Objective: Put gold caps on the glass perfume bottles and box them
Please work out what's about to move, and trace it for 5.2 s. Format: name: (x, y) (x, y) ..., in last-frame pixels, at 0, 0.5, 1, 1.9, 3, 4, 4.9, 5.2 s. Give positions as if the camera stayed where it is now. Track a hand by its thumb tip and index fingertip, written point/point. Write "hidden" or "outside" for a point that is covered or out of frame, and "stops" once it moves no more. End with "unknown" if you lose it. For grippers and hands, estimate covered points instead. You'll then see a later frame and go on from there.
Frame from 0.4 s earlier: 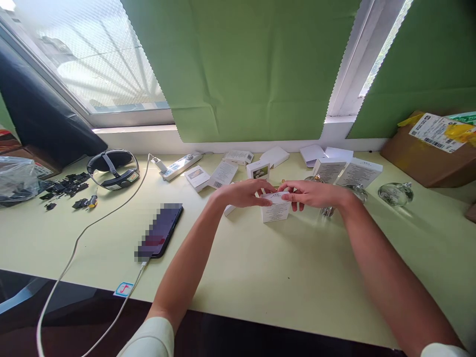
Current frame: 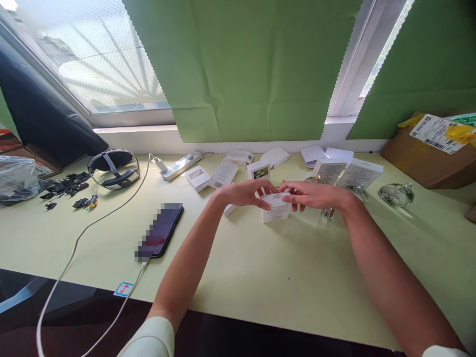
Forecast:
right hand: (282, 198)/(278, 199) (282, 199)/(277, 199) (284, 202)/(278, 199) (282, 210)/(276, 201) (274, 199)/(269, 203) stops

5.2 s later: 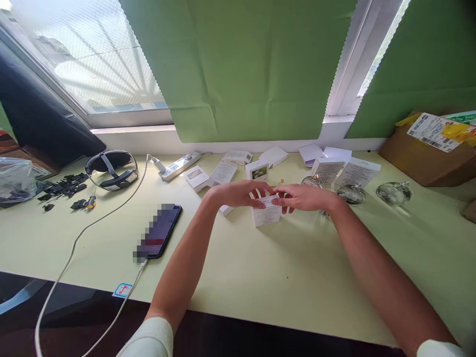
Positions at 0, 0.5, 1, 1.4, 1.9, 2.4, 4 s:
small white perfume box: (266, 212) (267, 211) (262, 198) (255, 193) stops
white box with barcode: (225, 209) (225, 209) (225, 209) (225, 209) (226, 200) (226, 175) (223, 176)
left hand: (266, 206)/(274, 196) (267, 213)/(274, 194) (257, 199)/(262, 186) (248, 187)/(248, 179) (237, 203)/(239, 183) (227, 183)/(226, 158) (229, 166)/(222, 153)
right hand: (272, 202)/(268, 202) (292, 188)/(286, 187) (371, 141)/(369, 141) (355, 145)/(351, 145) (345, 149)/(339, 149) (319, 157)/(314, 158) (319, 176)/(308, 172)

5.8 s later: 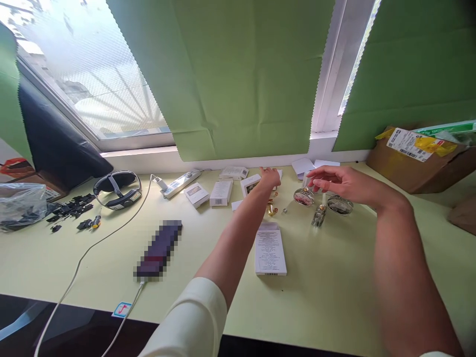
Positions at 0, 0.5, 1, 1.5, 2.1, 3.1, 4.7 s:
large white perfume box: (270, 250) (270, 250) (270, 250) (270, 250) (270, 250) (269, 252) (269, 221)
white cardboard insert: (275, 177) (283, 173) (279, 223) (267, 215) (263, 215) (282, 199) (284, 165)
left hand: (277, 181)/(274, 176) (285, 183)/(281, 163) (265, 235)/(288, 196) (259, 221)/(266, 213) (260, 230)/(270, 195) (267, 247)/(270, 235) (263, 217)/(264, 221)
right hand: (313, 182)/(306, 179) (321, 165)/(317, 160) (286, 216)/(271, 204) (281, 226)/(270, 215) (281, 237)/(263, 202) (289, 203)/(281, 196) (294, 174)/(298, 157)

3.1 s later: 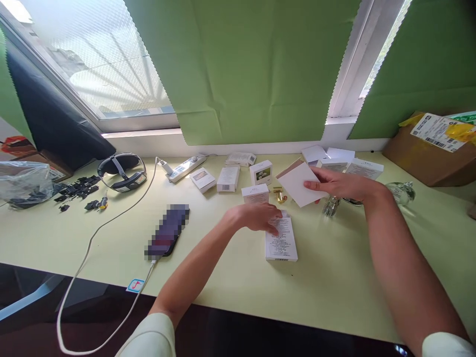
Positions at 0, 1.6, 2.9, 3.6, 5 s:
small white perfume box: (255, 195) hidden hidden (261, 206) (248, 191)
large white perfume box: (280, 238) (282, 207) (246, 222) (288, 247) (288, 247)
white cardboard insert: (301, 183) (303, 148) (281, 169) stops
small round glass perfume bottle: (331, 206) (331, 206) (332, 205) (315, 203) (307, 200)
left hand: (278, 233)/(280, 221) (275, 203)/(276, 207) (256, 199)/(256, 199) (275, 195)/(282, 197) (246, 189)/(252, 175)
right hand: (306, 189)/(296, 182) (310, 159)/(315, 141) (344, 203)/(325, 196) (317, 205)/(316, 202) (311, 206)/(308, 201)

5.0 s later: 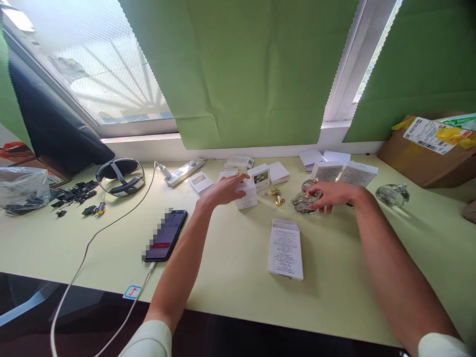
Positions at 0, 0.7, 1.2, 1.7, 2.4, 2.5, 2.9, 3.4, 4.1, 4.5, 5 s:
large white perfume box: (286, 250) (285, 253) (272, 233) (272, 229) stops
large round glass perfume bottle: (392, 195) (391, 194) (390, 193) (399, 182) (310, 205) (310, 206) (321, 199) (318, 204) (310, 213) (309, 213) (306, 213)
small perfume cap: hidden hidden hidden hidden hidden hidden hidden hidden (282, 193) (288, 191) (295, 198)
left hand: (244, 193)/(250, 179) (287, 269)/(302, 239) (271, 242)/(280, 217) (274, 196)/(278, 188) (284, 207)/(297, 205) (284, 207)/(296, 207) (287, 206)/(291, 204) (278, 204)/(283, 209) (284, 195)/(288, 194) (292, 196)/(295, 192) (296, 201)/(298, 197)
right hand: (309, 209)/(306, 203) (324, 201)/(314, 192) (394, 198)/(405, 191) (405, 181)/(404, 173) (317, 205)/(303, 197) (317, 205)/(304, 197) (328, 197)/(319, 189) (323, 203)/(312, 193) (312, 215)/(307, 210) stops

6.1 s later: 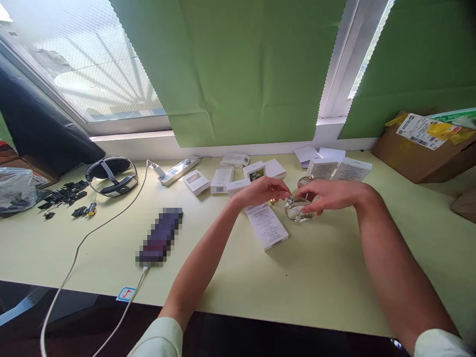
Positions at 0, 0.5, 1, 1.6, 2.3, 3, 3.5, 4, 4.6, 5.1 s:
large white perfume box: (266, 226) (266, 226) (266, 226) (266, 226) (266, 226) (266, 226) (266, 226) (270, 229) (270, 218) (263, 208)
large round glass perfume bottle: (298, 208) (298, 205) (298, 206) (299, 206) (297, 203) (295, 199) (295, 199) (294, 190) (289, 194) (310, 172)
left hand: (291, 196)/(290, 197) (289, 193)/(290, 194) (288, 196)/(291, 192) (287, 197)/(292, 192) (289, 193)/(291, 193) (291, 189)/(300, 181) (291, 189)/(297, 177) (266, 219)/(264, 210) (263, 212)/(262, 211) (251, 198)/(257, 198)
right hand: (303, 213)/(294, 206) (301, 209)/(293, 200) (301, 207)/(293, 198) (302, 209)/(293, 200) (302, 207)/(294, 200) (304, 201)/(284, 194) (301, 200)/(283, 196) (296, 189)/(289, 179) (296, 194)/(282, 186) (321, 173)/(313, 161)

